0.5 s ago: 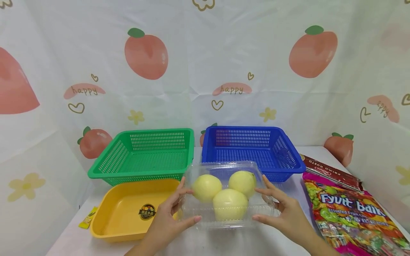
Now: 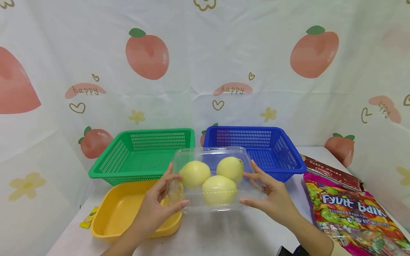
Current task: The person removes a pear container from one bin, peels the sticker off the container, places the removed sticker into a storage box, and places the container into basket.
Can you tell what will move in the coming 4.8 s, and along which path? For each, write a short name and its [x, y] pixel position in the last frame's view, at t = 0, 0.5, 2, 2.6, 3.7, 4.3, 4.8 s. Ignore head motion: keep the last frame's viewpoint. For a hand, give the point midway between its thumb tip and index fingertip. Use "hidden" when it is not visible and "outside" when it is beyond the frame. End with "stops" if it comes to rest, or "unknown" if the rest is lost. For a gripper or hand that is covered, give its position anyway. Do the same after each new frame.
clear plastic container of pears: [212, 178] [198, 166] [159, 139] [155, 144] [158, 153] [157, 154] [155, 154]
left hand: [182, 190] [167, 175] [129, 133] [124, 133] [131, 141] [129, 149] [128, 152]
right hand: [241, 188] [224, 173] [179, 133] [174, 133] [177, 141] [176, 146] [173, 151]

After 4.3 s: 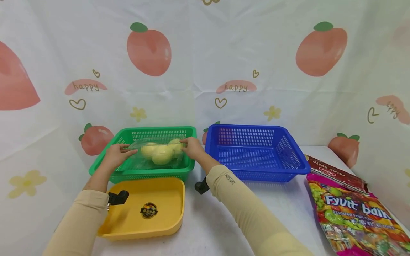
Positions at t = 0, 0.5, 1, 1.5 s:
left hand: [130, 147] [129, 150] stops
right hand: [178, 145] [175, 150] [171, 155] [175, 156]

